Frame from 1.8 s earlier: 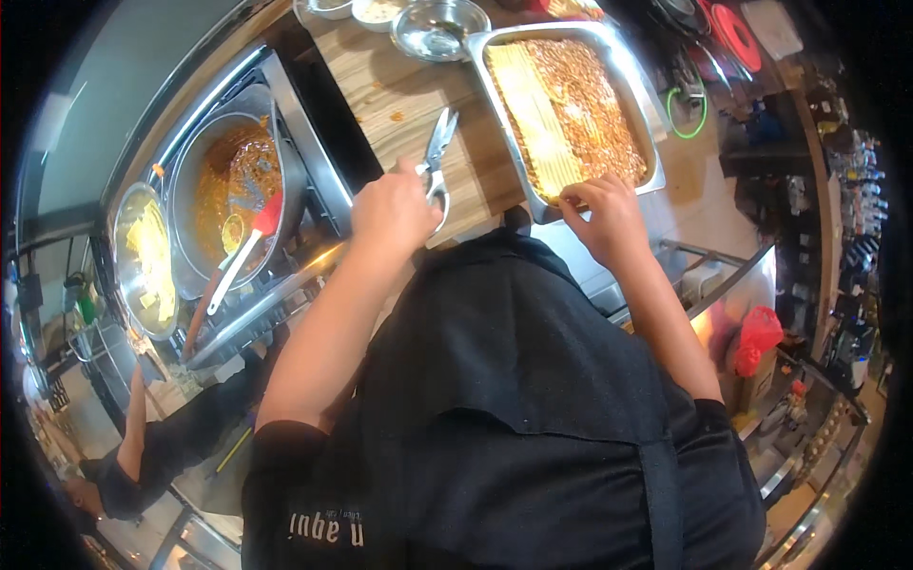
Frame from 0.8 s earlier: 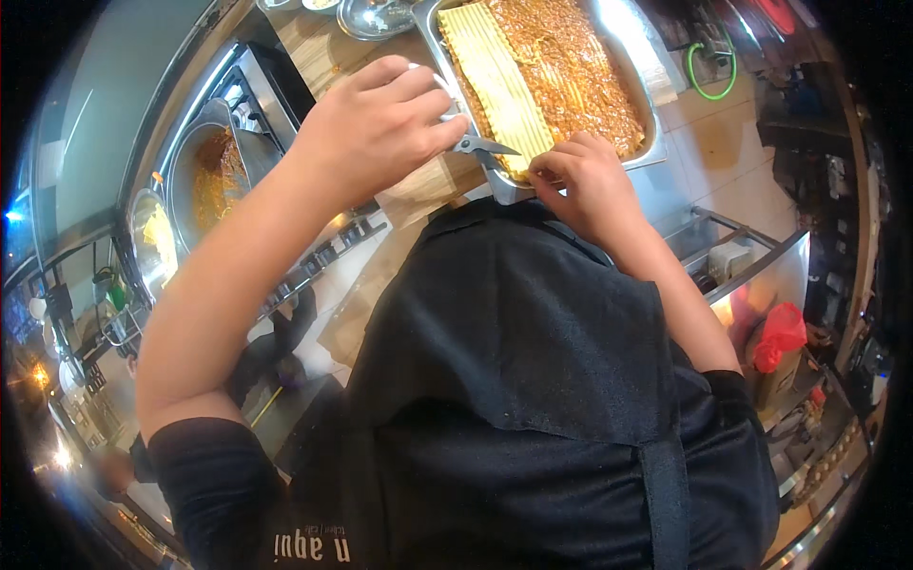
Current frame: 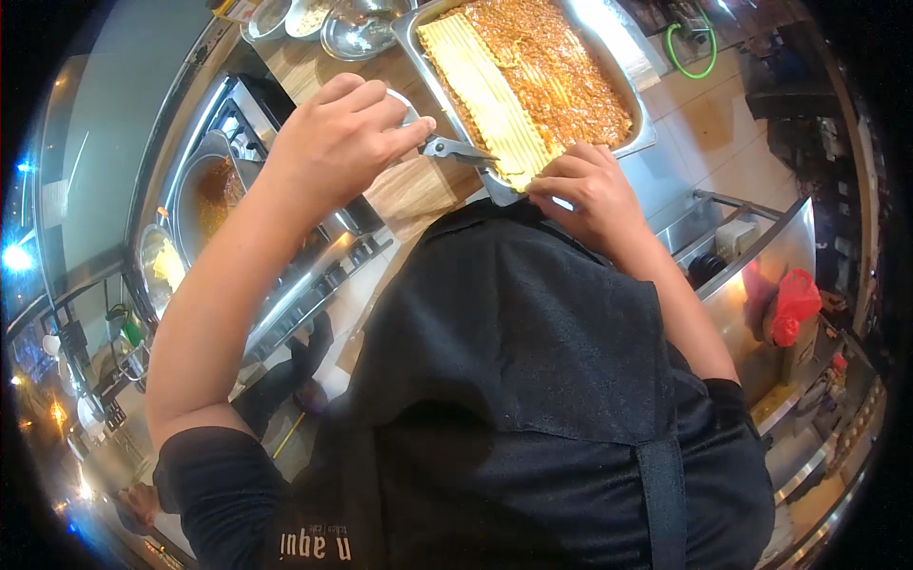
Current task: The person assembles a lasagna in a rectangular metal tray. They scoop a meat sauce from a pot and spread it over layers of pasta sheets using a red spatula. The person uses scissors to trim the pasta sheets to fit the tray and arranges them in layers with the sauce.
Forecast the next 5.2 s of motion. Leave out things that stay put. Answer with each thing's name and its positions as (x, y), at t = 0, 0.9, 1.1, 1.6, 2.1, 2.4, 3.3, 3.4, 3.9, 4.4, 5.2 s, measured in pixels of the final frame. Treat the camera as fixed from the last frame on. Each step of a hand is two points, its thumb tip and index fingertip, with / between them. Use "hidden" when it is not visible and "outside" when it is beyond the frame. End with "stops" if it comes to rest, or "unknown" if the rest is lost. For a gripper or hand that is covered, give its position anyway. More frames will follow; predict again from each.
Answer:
white-handled kitchen scissors: (437, 145) (485, 146) (471, 141) (479, 147) (459, 139) (446, 137) (377, 104) (366, 122) (374, 218) stops
left hand: (396, 136)/(427, 123) (438, 129)/(481, 121) (424, 124)/(467, 115) (436, 127)/(471, 123) (405, 120)/(434, 116) (393, 128)/(425, 117) (327, 140)/(345, 100) (324, 164)/(335, 122) (365, 251)/(356, 218) (367, 249)/(360, 215) (371, 241)/(361, 211)
right hand: (540, 200)/(538, 191) (542, 202)/(536, 191) (542, 203)/(536, 191) (540, 198)/(538, 189) (521, 177)/(525, 175) (531, 193)/(522, 183) (508, 151)/(475, 101) (505, 147)/(469, 96) (529, 157)/(496, 136) (536, 162)/(528, 159) (499, 126)/(464, 74)

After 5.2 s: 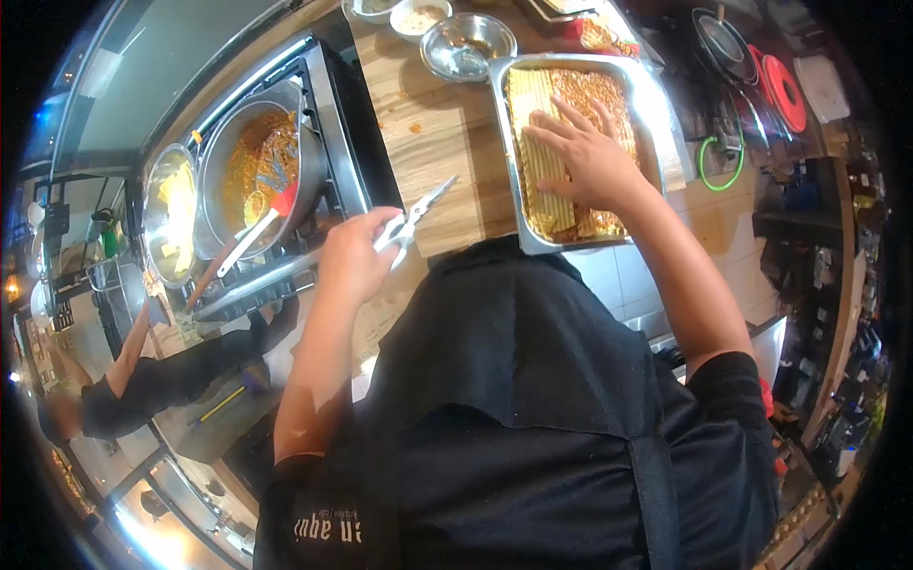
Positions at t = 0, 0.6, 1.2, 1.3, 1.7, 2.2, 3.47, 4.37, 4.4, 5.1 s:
white-handled kitchen scissors: (409, 219) (457, 174) (454, 181) stops
ridged lasagna sheet: hidden hidden hidden hidden (208, 206) (207, 209) (143, 239) (94, 211) (86, 211) (163, 146)
ridged lasagna sheet: hidden hidden hidden hidden hidden hidden (151, 225) (114, 177) (109, 172) (201, 109)
left hand: (397, 243)/(397, 212) (463, 214)/(449, 190) (197, 223)/(190, 219) (207, 202)/(199, 197) (186, 183)/(169, 190) (183, 184)/(171, 187) (108, 232)/(109, 224) (69, 190)/(73, 178) (63, 187)/(67, 174) (84, 92)/(83, 70)
right hand: (543, 183)/(531, 128) (560, 150)/(535, 89) (566, 211)/(544, 164) (571, 228)/(551, 182) (642, 335)/(645, 308) (641, 380)/(644, 364) (624, 353)/(625, 339) (430, 282)/(409, 249) (398, 273)/(372, 237) outside/(179, 27)

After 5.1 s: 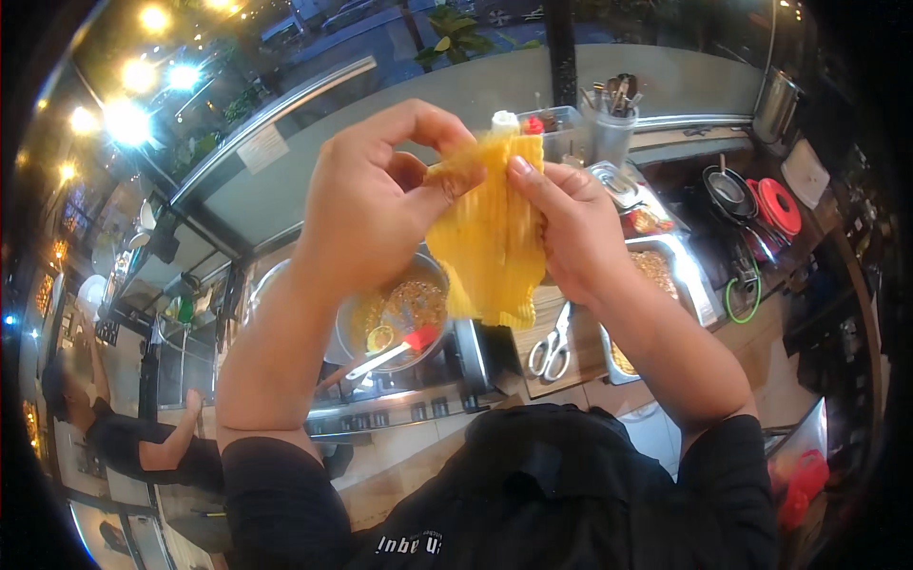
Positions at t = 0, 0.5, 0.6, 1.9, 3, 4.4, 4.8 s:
white-handled kitchen scissors: (559, 335) (559, 335) (559, 335) (559, 335) (559, 335) (590, 377) (605, 375)
ridged lasagna sheet: (478, 235) (734, 256) (749, 231) (634, 323) (639, 312) stops
ridged lasagna sheet: (525, 228) (706, 225) (723, 230) (671, 411) hidden hidden (694, 368)
left hand: (464, 168)/(459, 152) (742, 230)/(738, 210) (756, 217)/(745, 186) (619, 263)/(617, 253) (647, 350)/(648, 309) (581, 393)/(584, 393) (600, 389)/(597, 393)
right hand: (516, 158)/(488, 173) (729, 168)/(703, 171) (751, 173)/(725, 173) (647, 378)/(644, 391) (665, 381)/(663, 371) stops

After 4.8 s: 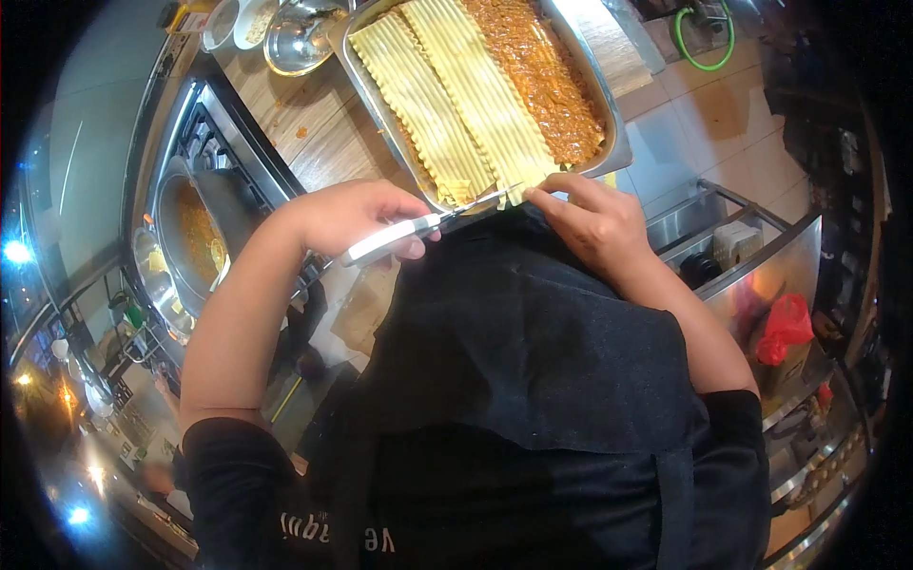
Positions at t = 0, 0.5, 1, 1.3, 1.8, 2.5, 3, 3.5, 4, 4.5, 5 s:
white-handled kitchen scissors: (431, 222) (449, 224) (470, 208) (481, 210) (480, 213) (399, 237) (318, 160) (330, 135) (358, 155) stops
ridged lasagna sheet: (609, 181) (608, 181) (607, 182) (607, 182) hidden hidden (604, 191) (601, 182) (646, 197) (665, 165) (541, 73)
left hand: (422, 255)/(435, 242) (434, 258)/(444, 247) (455, 249)/(459, 236) (461, 248)/(463, 237) (460, 252)/(460, 242) (410, 268)/(423, 253) (359, 176)/(349, 158) (361, 165)/(333, 139) (640, 210)/(639, 148) (692, 205)/(680, 94) outside
right hand: (552, 210)/(534, 195) (553, 212)/(536, 195) (552, 214)/(537, 198) (551, 213)/(538, 197) (552, 216)/(537, 199) (551, 202)/(545, 189) (589, 143)/(585, 127) (587, 133)/(588, 120) (660, 145)/(688, 75) (672, 218)/(686, 93) (591, 149)/(585, 103)

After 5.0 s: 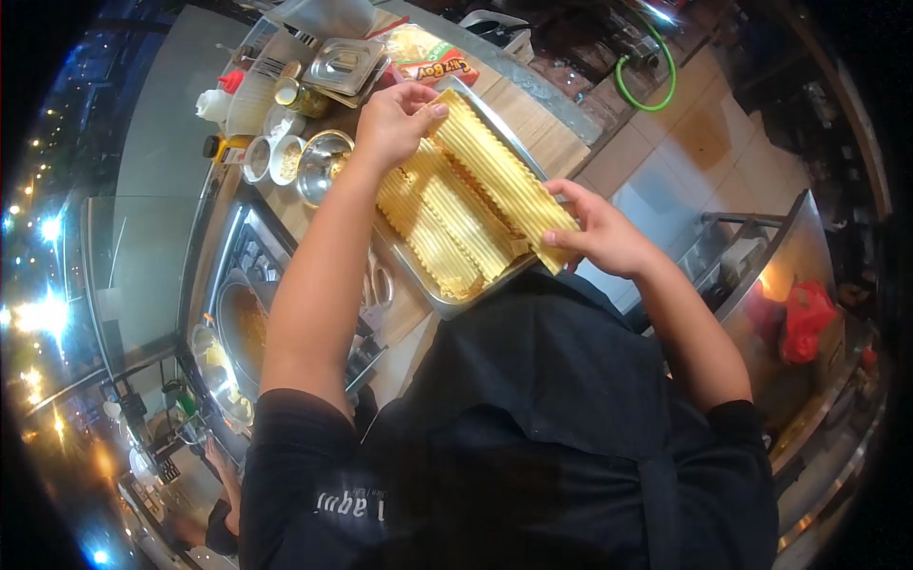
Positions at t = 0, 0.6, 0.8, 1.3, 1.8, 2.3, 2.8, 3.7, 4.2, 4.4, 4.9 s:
ridged lasagna sheet: (501, 178) (490, 168) (487, 169) stops
red spatula with white handle: (276, 373) (276, 373) (276, 373) (276, 373) (276, 373) (276, 373) (276, 373) (276, 373) (276, 373) (279, 351) (247, 350)
green ladle with wooden handle: (262, 401) (262, 401) (262, 401) (262, 401) (262, 401) (262, 401) (262, 401) (262, 401) (262, 401) (261, 393) (237, 359)
left hand: (448, 109)/(435, 101) (428, 118)/(410, 107) (367, 207)/(354, 196) (387, 297)/(373, 283) (472, 229)/(441, 189) (480, 225)/(431, 160) (455, 263)/(400, 179) (276, 380)/(257, 378) (270, 417)/(264, 403) (270, 412)/(264, 402) (228, 360)/(235, 361)
right hand: (543, 230)/(537, 192) (534, 238)/(529, 218) (547, 241)/(538, 221) (557, 240)/(548, 233) (542, 212)/(524, 200) (522, 205)/(477, 159) (519, 201)/(463, 132) (626, 187)/(630, 160) (298, 404)/(270, 400) (296, 394)/(278, 382) (248, 360)/(242, 355)

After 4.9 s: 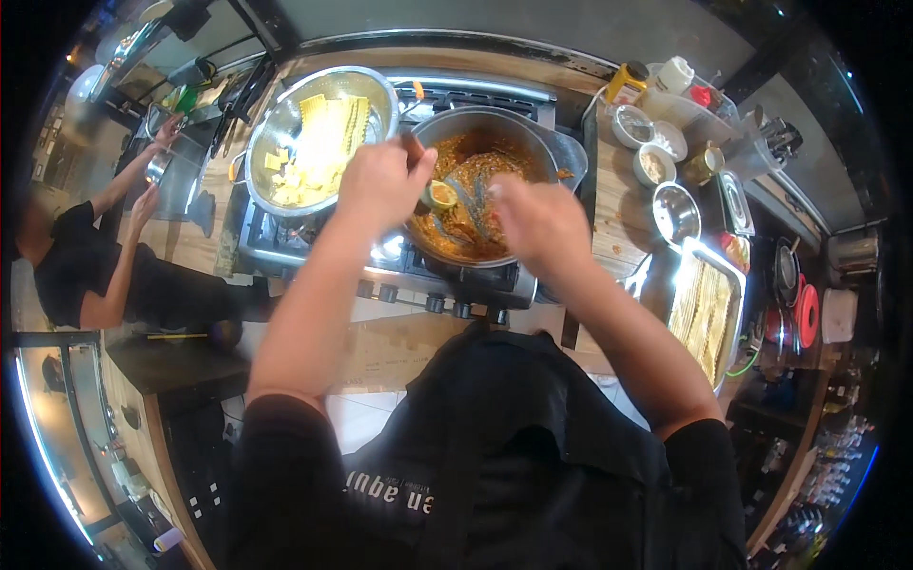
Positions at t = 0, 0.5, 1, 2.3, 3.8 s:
red spatula with white handle: (496, 192) (585, 189) (593, 183) (504, 128) (467, 128)
green ladle with wooden handle: (422, 165) (533, 166) (487, 238) (383, 227) (408, 203)
left hand: (432, 155)/(418, 163) (517, 169)/(521, 163) (453, 257)/(476, 252) (375, 260)/(376, 245) (408, 217)/(409, 204)
right hand: (499, 204)/(500, 192) (612, 186)/(624, 186) (624, 187)/(633, 191) (510, 107)/(522, 108) (457, 112)/(440, 101)

